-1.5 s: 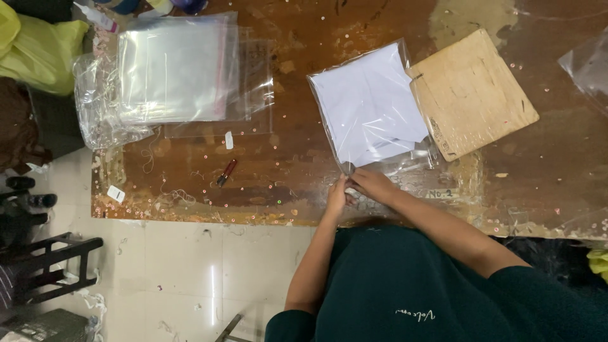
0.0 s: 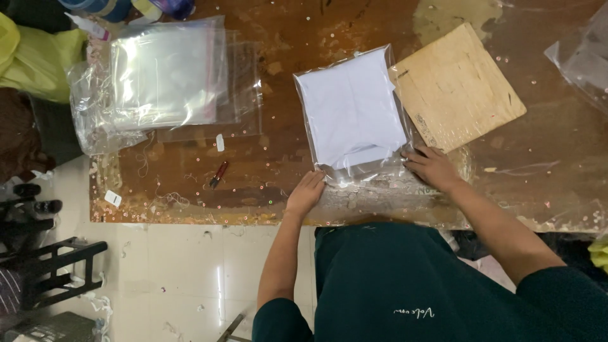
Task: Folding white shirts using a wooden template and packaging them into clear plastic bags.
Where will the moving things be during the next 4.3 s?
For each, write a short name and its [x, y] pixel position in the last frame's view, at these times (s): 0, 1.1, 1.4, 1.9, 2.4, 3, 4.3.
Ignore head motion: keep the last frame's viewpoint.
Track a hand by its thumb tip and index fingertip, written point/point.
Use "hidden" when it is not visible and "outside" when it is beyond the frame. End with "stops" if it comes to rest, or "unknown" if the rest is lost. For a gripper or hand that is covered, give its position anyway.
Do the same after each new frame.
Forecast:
white shirt in clear plastic bag: [352, 114] [356, 114] [354, 114] [345, 98] [360, 120] [341, 154] outside
left hand: [323, 185]/[322, 183] [352, 181]/[349, 156] [325, 167]/[310, 153] [345, 125]/[346, 120] [357, 171]/[348, 154] [349, 189]/[346, 178] [437, 198]/[447, 185]
right hand: [409, 166]/[406, 164] [382, 173]/[386, 147] [388, 170]/[399, 146] [365, 169]/[378, 143] [367, 183]/[365, 182] [350, 130]/[359, 123] [435, 191]/[448, 175]

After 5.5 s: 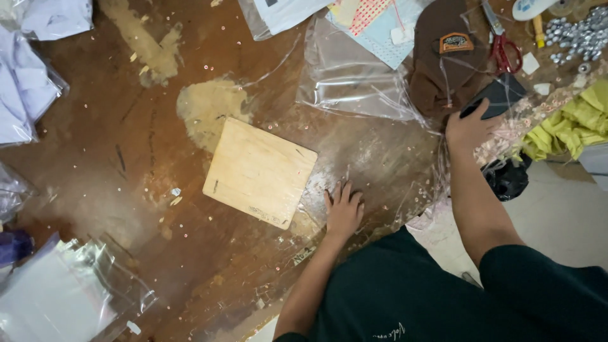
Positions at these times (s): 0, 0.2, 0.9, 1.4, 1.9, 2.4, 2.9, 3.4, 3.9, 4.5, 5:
black smartphone: [495, 97] [462, 127] [325, 186] [346, 193] stops
left hand: [362, 206]/[360, 197] [354, 216]/[352, 207] [289, 286]/[289, 274] [304, 316]/[306, 299] [383, 271]/[375, 245] outside outside outside outside outside outside
right hand: [458, 112]/[486, 103] [433, 144]/[455, 130] [320, 220]/[320, 199] [404, 265]/[415, 257] outside outside outside outside outside outside outside

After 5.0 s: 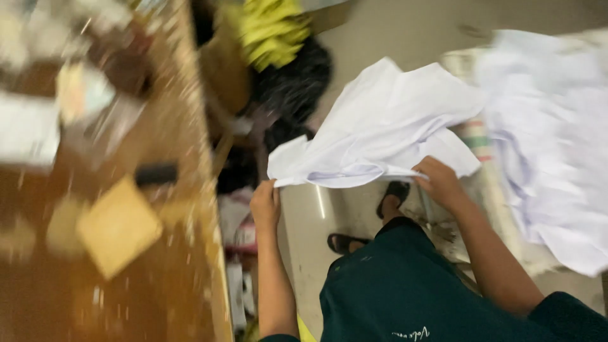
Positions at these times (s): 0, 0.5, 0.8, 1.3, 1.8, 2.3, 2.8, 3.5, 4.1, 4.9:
wooden folding board: [119, 226] [119, 226] [119, 226] [119, 226] [119, 226] [119, 226] [119, 226] [119, 226] [112, 232] outside
white short-sleeved shirt: [380, 128] [260, 236] [190, 227] [142, 296] [174, 314] [158, 311] [145, 303] stops
left hand: [276, 184]/[276, 183] [225, 299]/[229, 297] [191, 301]/[201, 309] outside outside outside outside outside outside outside
right hand: [414, 178]/[414, 171] [293, 171]/[288, 170] [139, 175]/[133, 172] outside [167, 289]/[163, 273] [172, 293]/[164, 287] [194, 140]/[192, 127] [130, 203]/[119, 184] [104, 226]/[110, 204] outside

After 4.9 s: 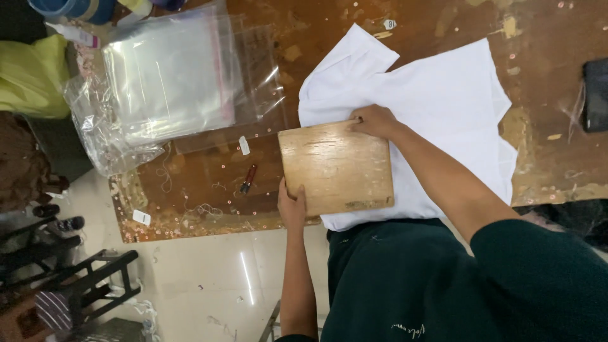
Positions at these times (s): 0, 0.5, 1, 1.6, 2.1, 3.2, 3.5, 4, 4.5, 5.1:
wooden folding board: [336, 167] [335, 155] [331, 156] [327, 144] stops
white short-sleeved shirt: [418, 123] [418, 123] [439, 138] [425, 151] [430, 168] [438, 126] [433, 120] [419, 123] [414, 121] [411, 147]
left hand: [303, 185]/[284, 177] [306, 176]/[290, 169] [339, 204]/[328, 194] [367, 232]/[351, 219] [352, 253]/[346, 243] [378, 195]/[373, 181] [359, 179]/[361, 167] [333, 122]/[326, 112] [328, 77]/[319, 72] [332, 141]/[328, 140]
right hand: [351, 127]/[351, 119] [446, 178]/[448, 162] [473, 205]/[480, 184] [508, 220]/[482, 208] [491, 216]/[489, 212] [499, 187]/[514, 168] [438, 173]/[440, 159] [442, 118]/[442, 108] [459, 68]/[457, 59] [434, 120]/[437, 110]

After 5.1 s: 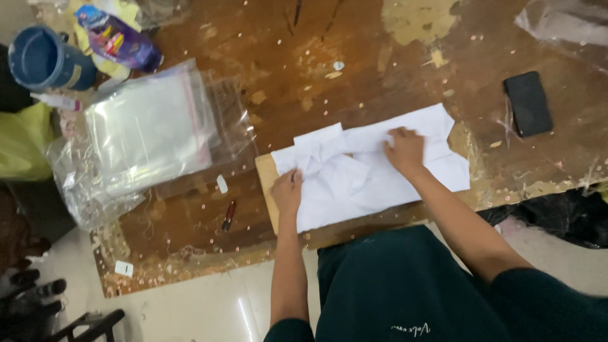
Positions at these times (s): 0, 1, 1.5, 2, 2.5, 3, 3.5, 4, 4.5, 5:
wooden folding board: [269, 185] [269, 185] [269, 185] [269, 185] [269, 185] [269, 185] [280, 169] [380, 184] stops
white short-sleeved shirt: [371, 171] [366, 177] [370, 171] [364, 167] [325, 185] [310, 192] [311, 181] [337, 152] stops
left hand: [299, 174]/[296, 173] [352, 202]/[347, 184] [439, 205]/[434, 181] [458, 191]/[459, 169] [332, 222]/[339, 227] [289, 235]/[288, 239] [284, 225]/[278, 231] [338, 218]/[337, 209] [333, 197]/[327, 197] [330, 190]/[322, 181]
right hand: [386, 145]/[388, 136] [361, 169]/[354, 152] [419, 135]/[419, 117] [428, 116]/[432, 108] [313, 138]/[311, 144] [286, 159]/[274, 151] [309, 143]/[306, 130] [392, 136]/[377, 132] [383, 140]/[385, 133] [390, 185]/[388, 189]

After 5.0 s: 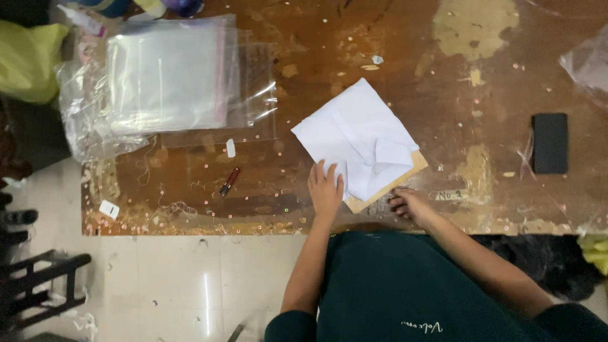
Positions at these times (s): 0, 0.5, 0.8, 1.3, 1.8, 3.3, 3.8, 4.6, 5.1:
wooden folding board: [389, 184] [411, 193] [463, 212] [447, 96] [438, 75] stops
white short-sleeved shirt: [355, 141] [358, 135] [358, 134] [370, 156] [366, 170] [396, 161] [423, 177] [420, 190] [448, 181]
clear plastic bag: hidden hidden hidden hidden hidden [284, 132] [319, 159] [246, 175] [340, 165]
left hand: [341, 177]/[336, 166] [373, 169]/[371, 153] [386, 173]/[385, 153] [382, 199]/[387, 184] [355, 194]/[333, 190] [331, 186]/[324, 173] [366, 194]/[363, 182] [297, 183]/[298, 169] [385, 196]/[387, 177]
right hand: [399, 188]/[395, 192] [431, 212]/[427, 213] [522, 230]/[518, 235] [488, 136]/[487, 137] [392, 167]/[396, 161] [397, 160]/[405, 163] [422, 174]/[426, 177] [418, 188]/[421, 191] [443, 187]/[447, 184]

